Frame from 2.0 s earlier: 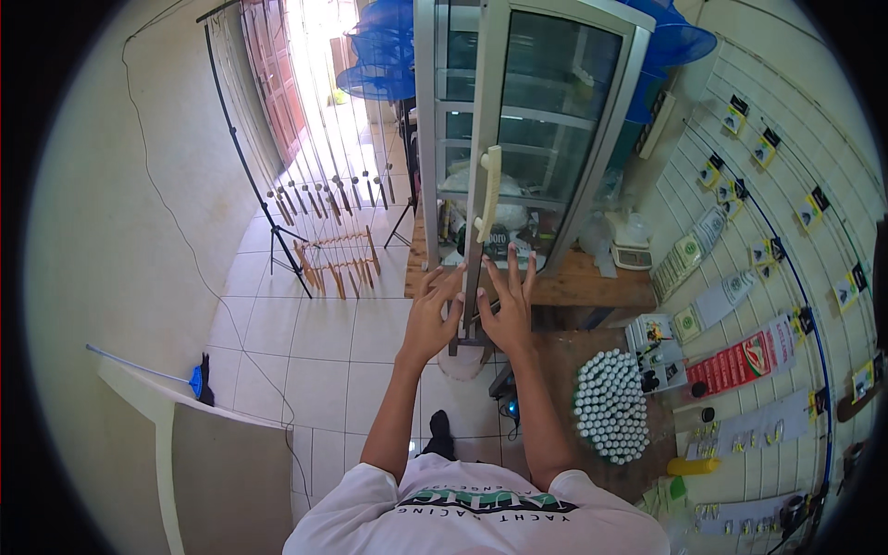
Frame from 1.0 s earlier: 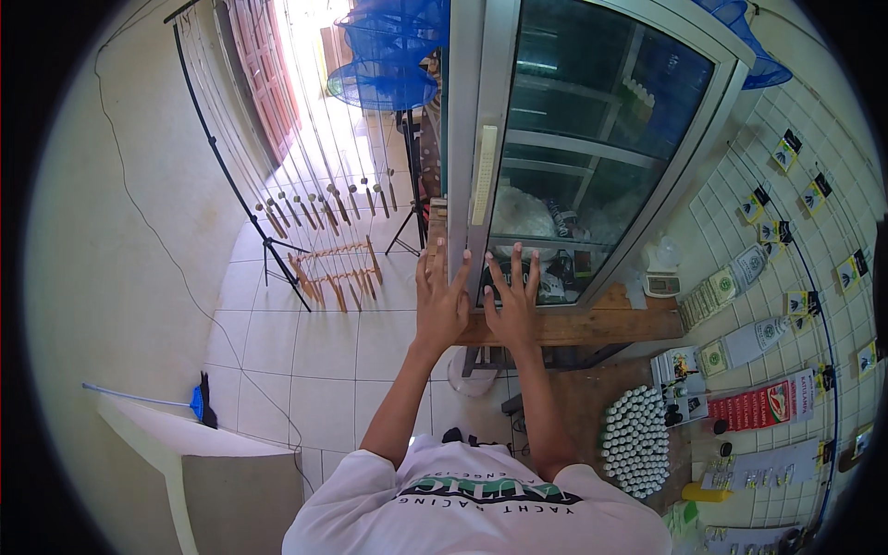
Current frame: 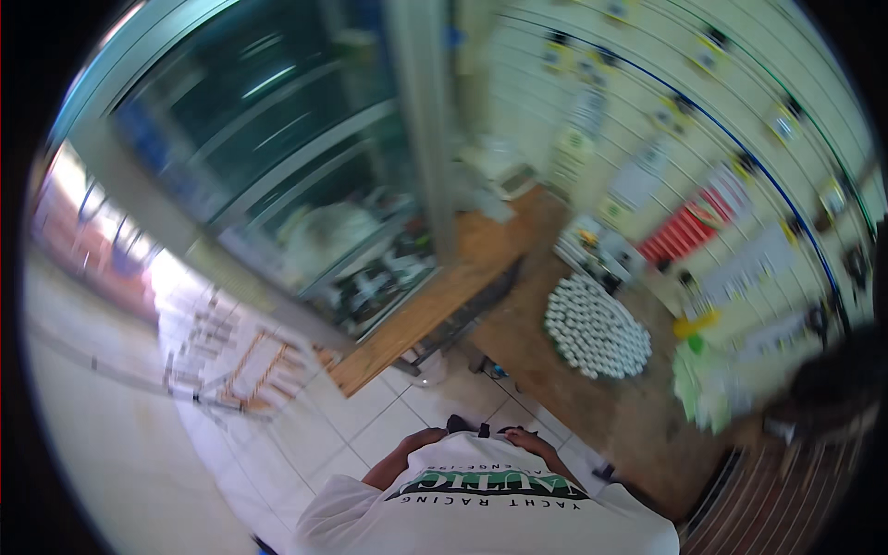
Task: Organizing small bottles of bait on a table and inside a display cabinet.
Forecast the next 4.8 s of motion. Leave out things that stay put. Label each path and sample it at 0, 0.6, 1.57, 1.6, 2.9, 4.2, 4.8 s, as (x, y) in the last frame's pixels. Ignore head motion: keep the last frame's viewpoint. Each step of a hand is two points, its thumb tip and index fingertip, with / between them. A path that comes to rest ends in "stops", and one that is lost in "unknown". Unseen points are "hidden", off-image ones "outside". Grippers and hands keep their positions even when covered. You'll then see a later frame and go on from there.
glass cabinet door with aluminium frame: (298, 173) (298, 173) (298, 173) (298, 173) (298, 173) (298, 173) (330, 177)
small pale bait bottle with white cap: hidden hidden hidden hidden (524, 314) (280, 319) (300, 356)
left hand: (445, 444)/(443, 447) (468, 414)/(467, 413) (557, 378)/(579, 365) (558, 378)/(579, 365) (526, 326)/(518, 310) (291, 325)/(275, 313) (313, 361)/(287, 352)
right hand: (503, 436)/(501, 435) (517, 452)/(517, 451) (583, 379)/(588, 370) (583, 379)/(588, 370) (529, 338)/(536, 315) (287, 302)/(269, 280) (306, 351)/(309, 322)

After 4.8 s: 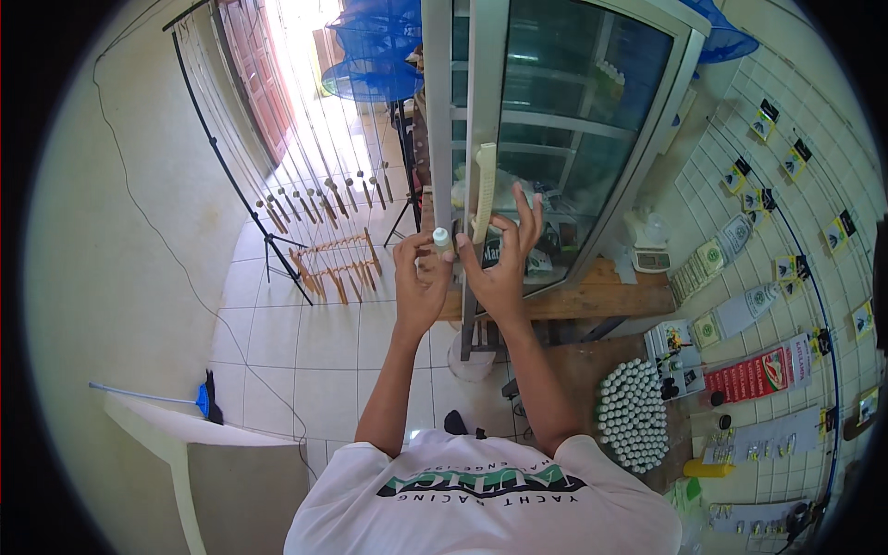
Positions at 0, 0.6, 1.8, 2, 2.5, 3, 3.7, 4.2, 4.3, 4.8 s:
glass cabinet door with aluminium frame: (566, 146) (666, 248) (733, 208) stops
small pale bait bottle with white cap: (443, 244) (519, 395) (537, 372) (539, 321) (538, 181) (578, 88) (596, 90) (612, 93) (616, 94) (618, 90)
left hand: (449, 255)/(435, 235) (518, 387)/(503, 366) (527, 368)/(518, 341) (526, 323)/(515, 295) (517, 200)/(519, 174) (526, 114)/(527, 87) (515, 119)/(514, 101) stops
right hand: (460, 239)/(481, 222) (597, 366)/(642, 345) (548, 371)/(551, 346) (538, 326)/(542, 301) (530, 203)/(539, 173) (569, 105)/(580, 89) (571, 111)/(580, 92) (574, 96)/(586, 100) (576, 89)/(591, 104) (562, 80)/(602, 95)

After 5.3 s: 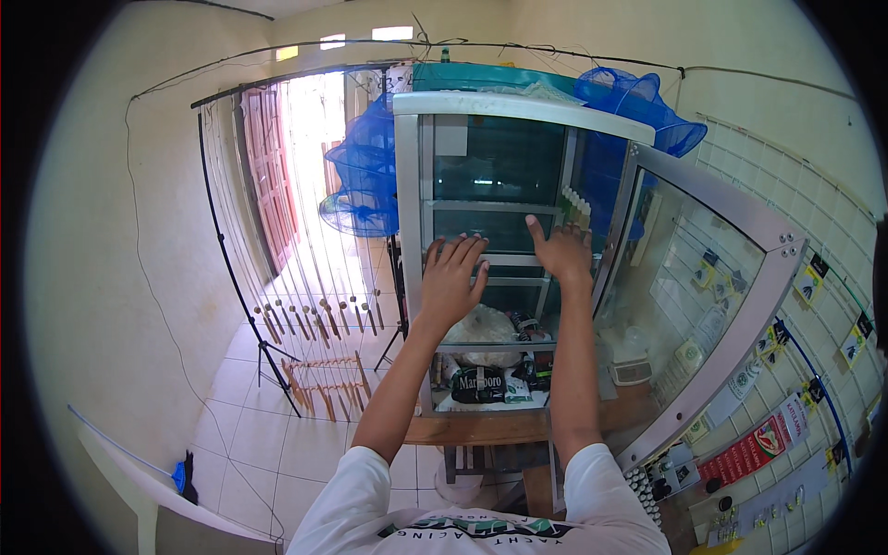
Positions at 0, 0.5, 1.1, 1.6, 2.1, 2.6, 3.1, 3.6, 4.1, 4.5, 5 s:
glass cabinet door with aluminium frame: (680, 305) (680, 305) (680, 305) (651, 363) (606, 346) (535, 296) (520, 269) (512, 279) stops
left hand: (483, 265)/(483, 242) (486, 277)/(483, 248) (489, 414)/(490, 403) (505, 499)/(504, 490) (495, 496)/(500, 476) (452, 445)/(453, 411) (427, 391)/(429, 355) (424, 400)/(427, 370) (425, 542)/(421, 539) (441, 527)/(439, 526) (465, 535)/(464, 535)
right hand: (527, 220)/(564, 228) (512, 270)/(538, 247) (521, 410)/(525, 403) (568, 479)/(615, 459) (542, 466)/(565, 446) (480, 426)/(487, 407) (465, 385)/(461, 359) (468, 392)/(465, 367) (472, 542)/(469, 544) outside outside

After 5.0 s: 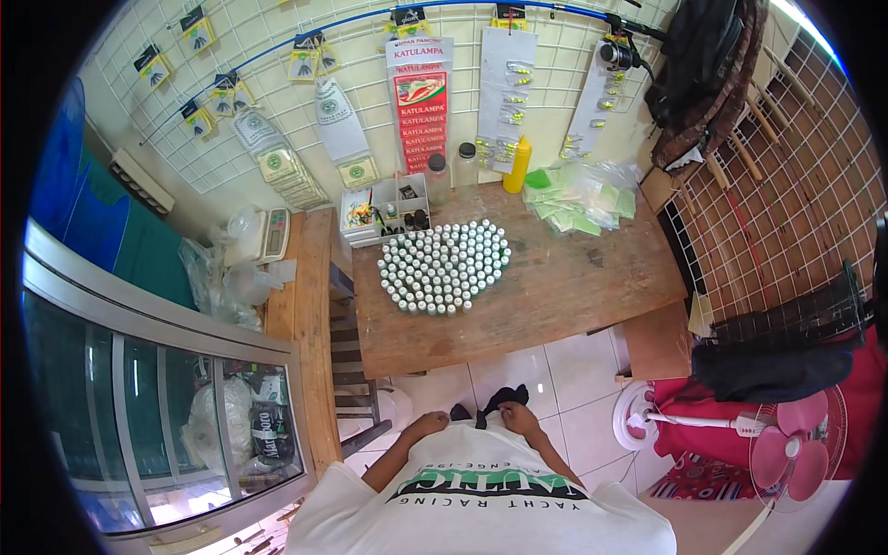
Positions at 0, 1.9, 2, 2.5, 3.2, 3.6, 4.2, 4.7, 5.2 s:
glass cabinet door with aluminium frame: (153, 416) (153, 416) (153, 416) (153, 416) (153, 416) (153, 416) (134, 409) (139, 431) (144, 424)
small green bait bottle with white cap: hidden (511, 252) (510, 245) (457, 249) (300, 418) (282, 532) (240, 528) (253, 535) (321, 522)
left hand: (449, 419)/(448, 418) (506, 267)/(502, 251) (505, 259)/(498, 244) (464, 260)/(449, 254) (315, 425)/(292, 422) (296, 529)/(271, 530) (250, 527)/(228, 525) (261, 531)/(240, 534) (336, 513)/(314, 529)
right hand: (500, 409)/(499, 406) (515, 254)/(513, 241) (514, 251)/(513, 236) (474, 265)/(466, 243) (323, 418)/(294, 410) (296, 519)/(275, 527) (222, 511)/(203, 505) (234, 528)/(224, 513) (292, 501)/(269, 470)

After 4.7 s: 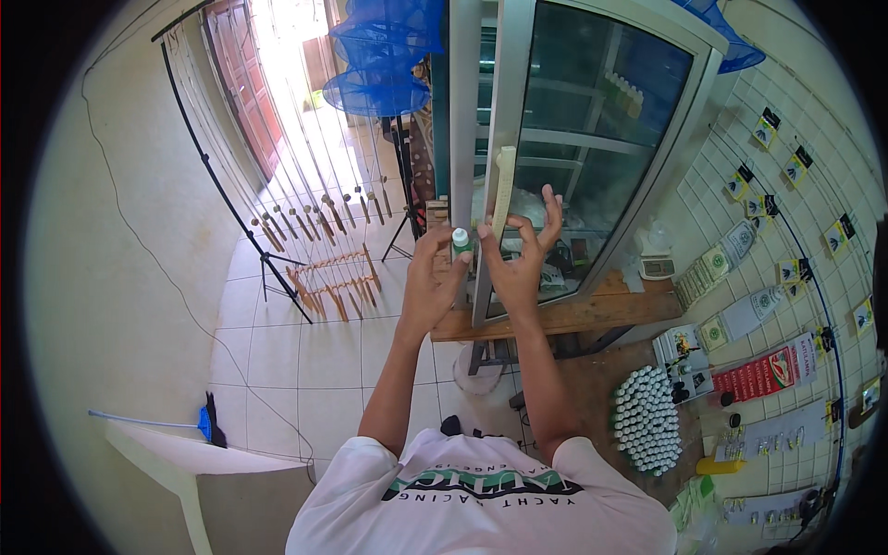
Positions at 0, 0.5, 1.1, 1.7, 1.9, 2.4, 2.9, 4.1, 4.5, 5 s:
glass cabinet door with aluminium frame: (583, 160) (632, 187) (725, 259) (761, 220) stops
small green bait bottle with white cap: (461, 246) (515, 340) (573, 398) (592, 398) (594, 396) (590, 366) (571, 234) (612, 108) (641, 113) (641, 113)
left hand: (469, 257)/(459, 231) (520, 348)/(498, 322) (574, 401)/(556, 377) (589, 402)/(574, 378) (591, 402)/(576, 376) (576, 368)/(560, 344) (556, 245)/(549, 228) (534, 127)/(534, 116) stops
right hand: (479, 230)/(499, 226) (547, 312)/(584, 298) (645, 381)/(667, 362) (632, 377)/(648, 351) (625, 385)/(638, 361) (590, 378)/(594, 353) (567, 250)/(574, 227) (566, 127)/(589, 113) (581, 104)/(616, 122) (583, 106)/(618, 120)

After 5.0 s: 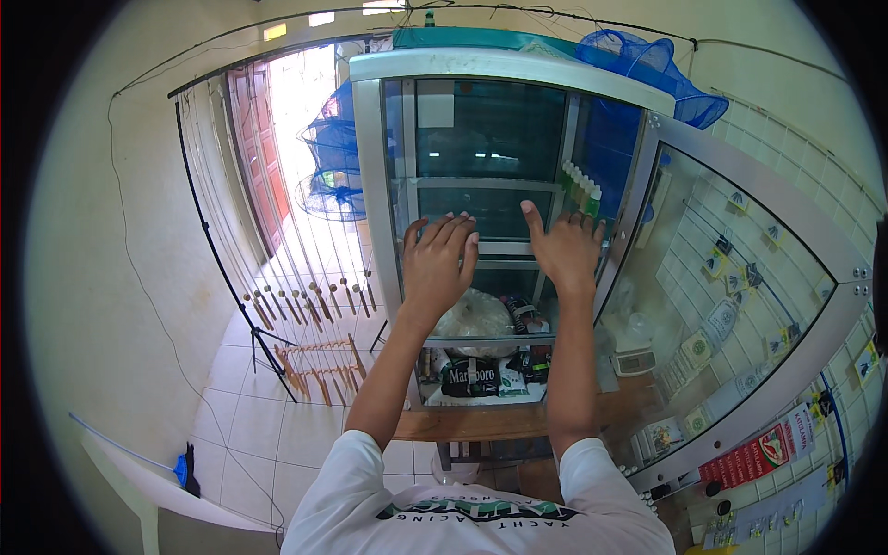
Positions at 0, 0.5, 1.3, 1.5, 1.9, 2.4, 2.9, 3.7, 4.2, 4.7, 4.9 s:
glass cabinet door with aluminium frame: (721, 305) (721, 305) (721, 305) (721, 305) (677, 364) (629, 376) (545, 312) (512, 257) (500, 251) stops
left hand: (469, 236)/(471, 225) (473, 258)/(470, 232) (474, 484)/(473, 472) (475, 503)/(474, 491) (481, 515)/(481, 504) (478, 508)/(479, 494) (448, 459)/(436, 420) (410, 377)/(411, 339) (406, 394)/(410, 363) (422, 527)/(417, 528) (422, 527)/(419, 527)
right hand: (525, 206)/(572, 215) (495, 271)/(517, 238) (523, 475)/(524, 461) (540, 501)/(546, 488) (574, 497)/(609, 477) (541, 502)/(561, 488) (474, 439)/(479, 423) (449, 366)/(444, 343) (451, 382)/(447, 365) (456, 529)/(454, 527) (462, 540)/(460, 542)

